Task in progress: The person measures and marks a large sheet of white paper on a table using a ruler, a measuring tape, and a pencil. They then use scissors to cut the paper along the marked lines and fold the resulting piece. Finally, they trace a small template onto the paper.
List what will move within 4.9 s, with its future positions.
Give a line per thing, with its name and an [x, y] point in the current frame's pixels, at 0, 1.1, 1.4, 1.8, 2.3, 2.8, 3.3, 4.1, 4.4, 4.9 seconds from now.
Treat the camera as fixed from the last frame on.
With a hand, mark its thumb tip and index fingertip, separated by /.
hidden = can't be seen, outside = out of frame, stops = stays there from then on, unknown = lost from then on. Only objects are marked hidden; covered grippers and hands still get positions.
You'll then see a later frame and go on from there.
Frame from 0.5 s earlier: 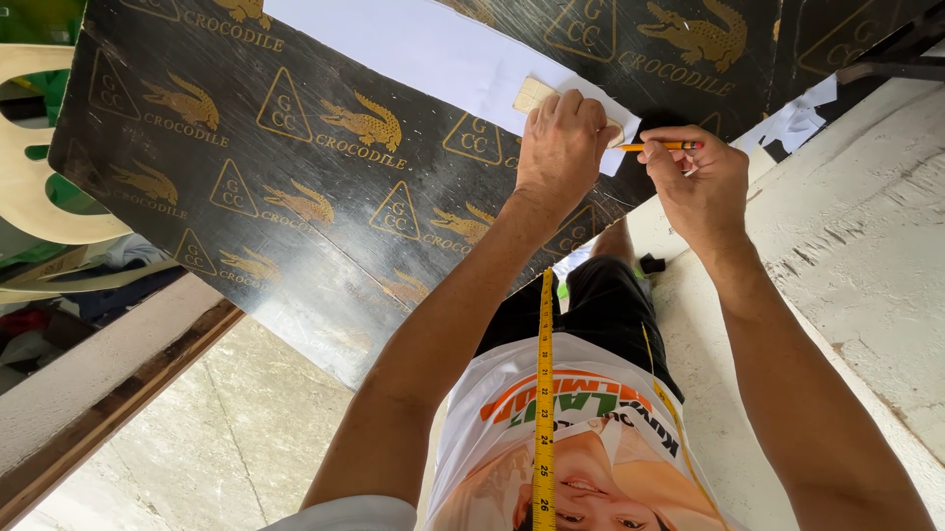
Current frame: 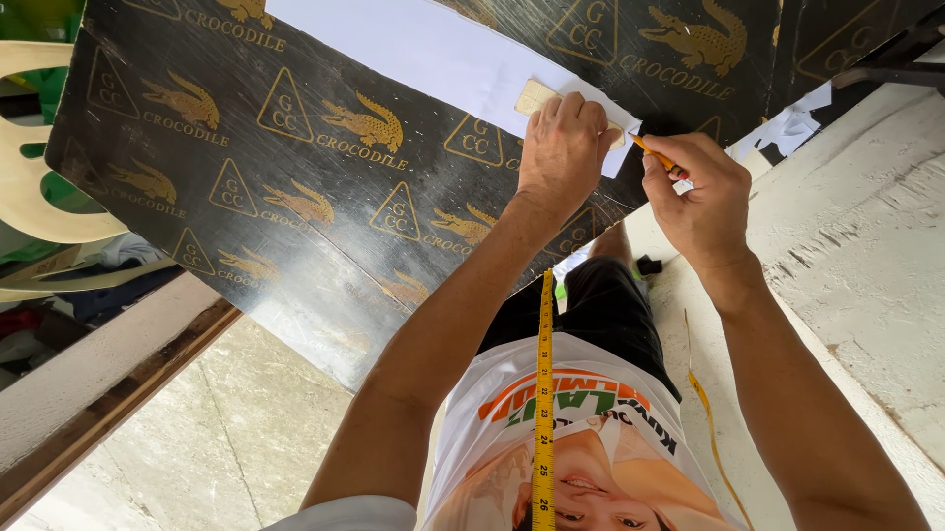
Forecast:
yellow pencil: [659, 156] [647, 92] [560, 55] [536, 97] [531, 90] [543, 153] [581, 160] [548, 136] [514, 114] [503, 108]
small beige template: [564, 114] [557, 109] [549, 110] [553, 132] [562, 144] [580, 131] [571, 131] [576, 134] [572, 133] [569, 126]
left hand: [616, 131]/[595, 132] [615, 127]/[595, 129] [606, 137]/[608, 127] [615, 145]/[611, 140] [678, 72]/[591, 88] [661, 46]/[588, 70] [668, 51]/[606, 68] [647, 45]/[572, 75] [645, 37]/[568, 76] [635, 22]/[552, 67]
right hand: [651, 155]/[645, 140] [635, 91]/[622, 85] [568, 70]/[538, 72] [560, 93]/[535, 116] [566, 87]/[550, 108] [543, 156]/[539, 162] [578, 164]/[575, 164] [549, 143]/[547, 139] [516, 119]/[513, 108] [507, 113]/[505, 98]

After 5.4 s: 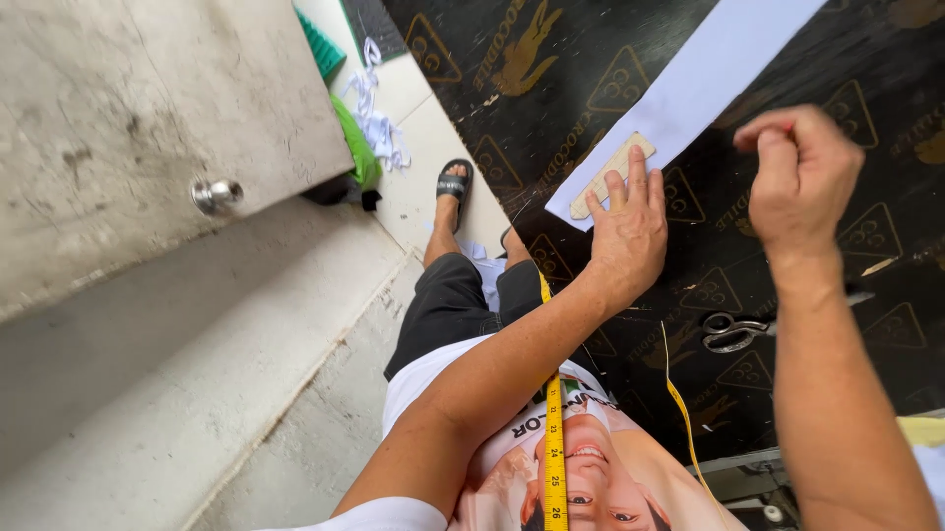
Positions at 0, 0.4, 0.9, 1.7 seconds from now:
yellow pencil: [671, 202] [696, 265] [640, 466] hidden
small beige template: [611, 176] [631, 184] [619, 148] [640, 133]
left hand: [648, 231]/[652, 170] [623, 170]/[660, 130] [624, 95]/[628, 84] [592, 236]/[616, 229]
right hand: [766, 134]/[741, 133] [677, 261]/[686, 246] [634, 446]/[644, 456] [620, 466]/[633, 474]

